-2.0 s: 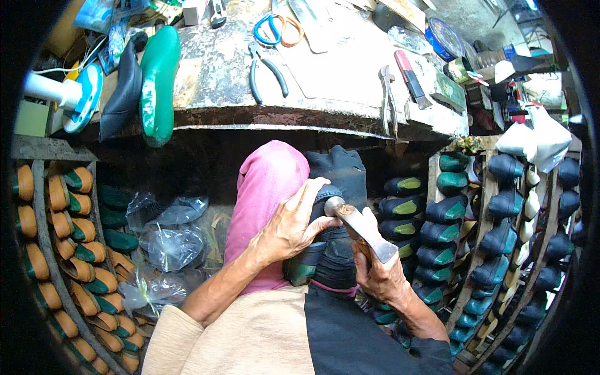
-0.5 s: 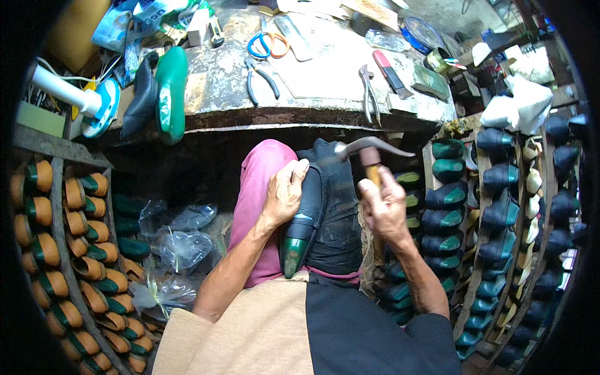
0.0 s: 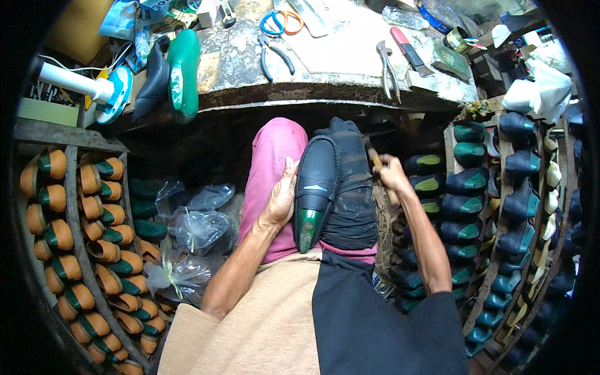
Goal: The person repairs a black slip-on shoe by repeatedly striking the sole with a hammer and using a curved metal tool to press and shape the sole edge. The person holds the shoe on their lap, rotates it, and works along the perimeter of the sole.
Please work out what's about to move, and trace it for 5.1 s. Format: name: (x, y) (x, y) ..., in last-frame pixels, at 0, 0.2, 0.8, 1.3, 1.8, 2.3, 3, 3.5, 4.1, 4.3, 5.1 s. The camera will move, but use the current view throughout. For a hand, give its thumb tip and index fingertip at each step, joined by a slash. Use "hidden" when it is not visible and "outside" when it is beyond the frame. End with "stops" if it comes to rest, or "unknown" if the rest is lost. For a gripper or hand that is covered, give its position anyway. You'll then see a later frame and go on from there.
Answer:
black slip-on shoe on a green last: (315, 190) (314, 190) (309, 181) (311, 190) (330, 191) (338, 193) (342, 194) stops
curved metal lasting pincers: (387, 69) (387, 69) (390, 71) (388, 120) (369, 236) (367, 225) (368, 228) (370, 223) (363, 223) (364, 225) (369, 244)
left hand: (285, 159)/(313, 156) (294, 162)/(314, 159) (323, 166)/(304, 127) (311, 188)/(301, 155) (334, 200)/(322, 167) (340, 191)/(338, 171) (342, 195)/(344, 180) (342, 187)/(342, 175) (351, 194)/(352, 174) (355, 193)/(356, 174) (357, 188)/(355, 175)
right hand: (373, 162)/(374, 156) (371, 129)/(376, 130) (392, 88)/(401, 89) (377, 127)/(376, 141) (362, 250)/(352, 249) (359, 246)/(352, 246) (370, 252)/(373, 251) (365, 243)/(362, 241) (360, 246)/(373, 243) (361, 245)/(372, 241) (370, 266)/(382, 273)

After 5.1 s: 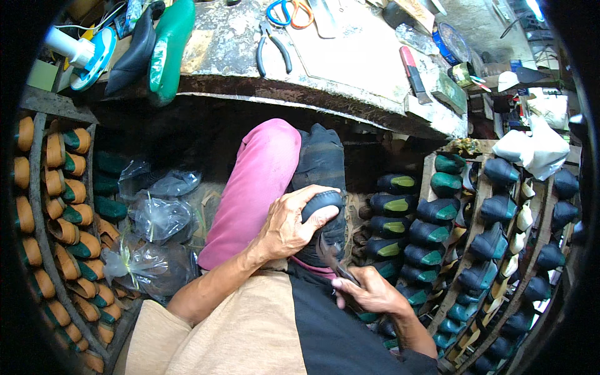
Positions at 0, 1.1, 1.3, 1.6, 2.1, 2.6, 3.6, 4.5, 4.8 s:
black slip-on shoe on a green last: (319, 214) (301, 196) (299, 195) (303, 192) (308, 199) (303, 201) (294, 197) (292, 205) (291, 203)
curved metal lasting pincers: (337, 266) (364, 46) (351, 44) (347, 135) (355, 150) (347, 179) (334, 207) (299, 245) (302, 232)
left hand: (335, 210)/(333, 194) (320, 179)/(319, 172) (321, 180)/(316, 171) (326, 179)/(316, 165) (331, 181)/(322, 173) (331, 179)/(318, 173) (314, 196)/(322, 154) (306, 171)/(310, 163) (292, 176)/(304, 164)
right hand: (333, 285)/(345, 292) (364, 57)/(370, 51) (356, 62)/(362, 58) (326, 156)/(328, 157) (331, 174)/(332, 171) (337, 206)/(340, 184) (331, 233)/(348, 205) (293, 264)/(277, 256) (295, 262)/(286, 253)

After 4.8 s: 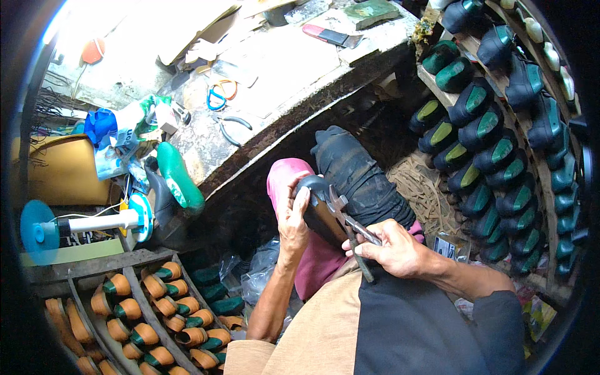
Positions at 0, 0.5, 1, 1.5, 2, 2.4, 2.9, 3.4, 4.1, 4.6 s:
black slip-on shoe on a green last: (322, 208) (320, 209) (326, 208) (330, 204) (328, 202) (331, 203) (337, 205) (330, 191) (324, 196) (331, 198)
curved metal lasting pincers: (349, 223) (348, 228) (352, 237) (351, 233) (348, 233) (358, 236) (364, 186) (305, 63) (329, 124) (354, 138)
left hand: (304, 190)/(309, 175) (305, 196)/(310, 182) (319, 198)/(320, 186) (335, 200)/(328, 182) (335, 201)/(330, 180) (343, 188)/(330, 186) (349, 196)/(333, 187) (334, 170)/(322, 169) (330, 174)/(318, 172) (337, 175)/(326, 169)
right hand: (357, 250)/(349, 248) (349, 253)/(350, 262) (348, 256)/(345, 269) (346, 249)/(353, 267) (344, 247)/(350, 263) (357, 253)/(361, 271) (368, 202)/(386, 227) (316, 77)/(317, 72) (321, 146)/(324, 149) (338, 165)/(339, 164)

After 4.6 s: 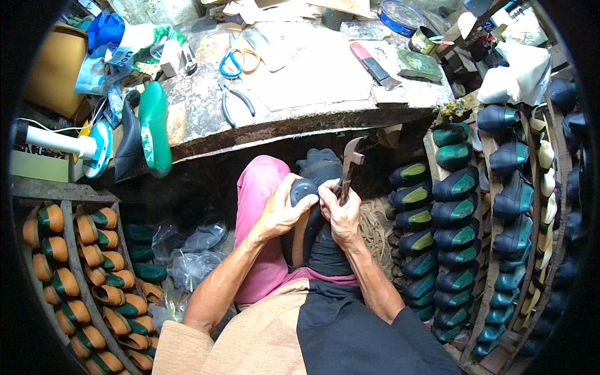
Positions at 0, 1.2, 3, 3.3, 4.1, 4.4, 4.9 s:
black slip-on shoe on a green last: (300, 217) (298, 217) (303, 226) (314, 222) (322, 216) (324, 215) (306, 220)
curved metal lasting pincers: (348, 172) (325, 194) (376, 235) (359, 233) (356, 219) (355, 219) (342, 214)
left hand: (316, 199)/(306, 187) (314, 196)/(305, 184) (312, 218)/(295, 192) (316, 226)/(300, 197) (335, 221)/(310, 204) (336, 218)/(307, 203) (312, 203)/(307, 198)
right hand: (321, 190)/(322, 189) (327, 227)/(328, 198) (373, 248)/(384, 243) (358, 249)/(352, 253) (363, 238)/(371, 235) (356, 235)/(361, 230) (344, 228)/(354, 226)

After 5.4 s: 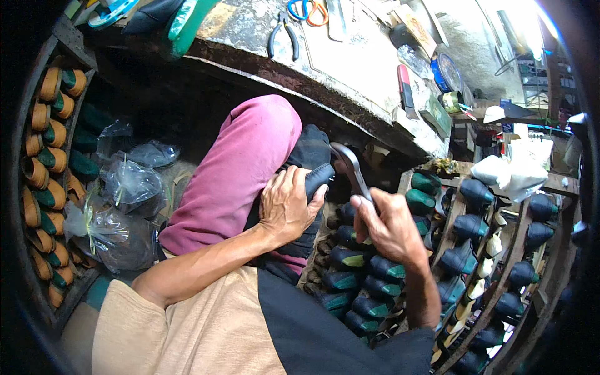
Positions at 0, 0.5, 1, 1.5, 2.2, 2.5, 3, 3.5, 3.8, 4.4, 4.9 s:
black slip-on shoe on a green last: (305, 192) (286, 178) (291, 170) (295, 169) (295, 169) (295, 165) (300, 170) (293, 169) (290, 173) (276, 181) (272, 181)
curved metal lasting pincers: (357, 180) (397, 79) (359, 50) (373, 73) (361, 54) (348, 92) (333, 137) (328, 166) (313, 168) (320, 195) (322, 203)
left hand: (322, 189)/(307, 174) (304, 163)/(289, 157) (303, 161)/(288, 156) (306, 164)/(290, 158) (306, 164)/(291, 156) (307, 164)/(291, 156) (311, 171)/(293, 157) (304, 162)/(289, 155) (307, 166)/(289, 158) (278, 157)/(283, 165) (269, 152)/(288, 160)
right hand: (355, 202)/(366, 223) (376, 86)/(384, 89) (358, 62)/(360, 59) (365, 87)/(368, 89) (361, 64)/(369, 61) (334, 108)/(337, 113) (312, 159)/(314, 169) (313, 182)/(312, 192) (308, 189)/(318, 190) (315, 209)/(326, 213) (321, 219)/(328, 222)

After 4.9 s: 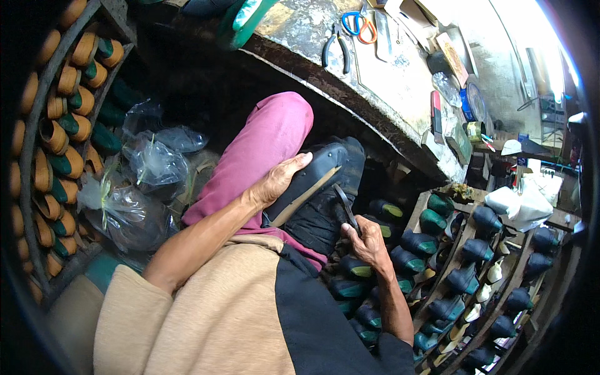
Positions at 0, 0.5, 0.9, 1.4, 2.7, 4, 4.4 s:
black slip-on shoe on a green last: (306, 184) (312, 189) (320, 197) (319, 188) (325, 184) (333, 183) (332, 182)
curved metal lasting pincers: (348, 211) (350, 199) (346, 207) (354, 216) (414, 124) (366, 158) (360, 158)
left hand: (308, 156)/(323, 166) (311, 158)/(324, 166) (334, 182)/(336, 183) (335, 186)/(324, 158) (341, 179)/(331, 152) (339, 188)/(345, 150) (336, 187)/(343, 150)
right hand: (345, 226)/(350, 230) (349, 219)/(346, 216) (351, 217)/(362, 221) (352, 231)/(358, 238) (398, 135)/(410, 131) (347, 174)/(347, 181) (341, 173)/(343, 182)

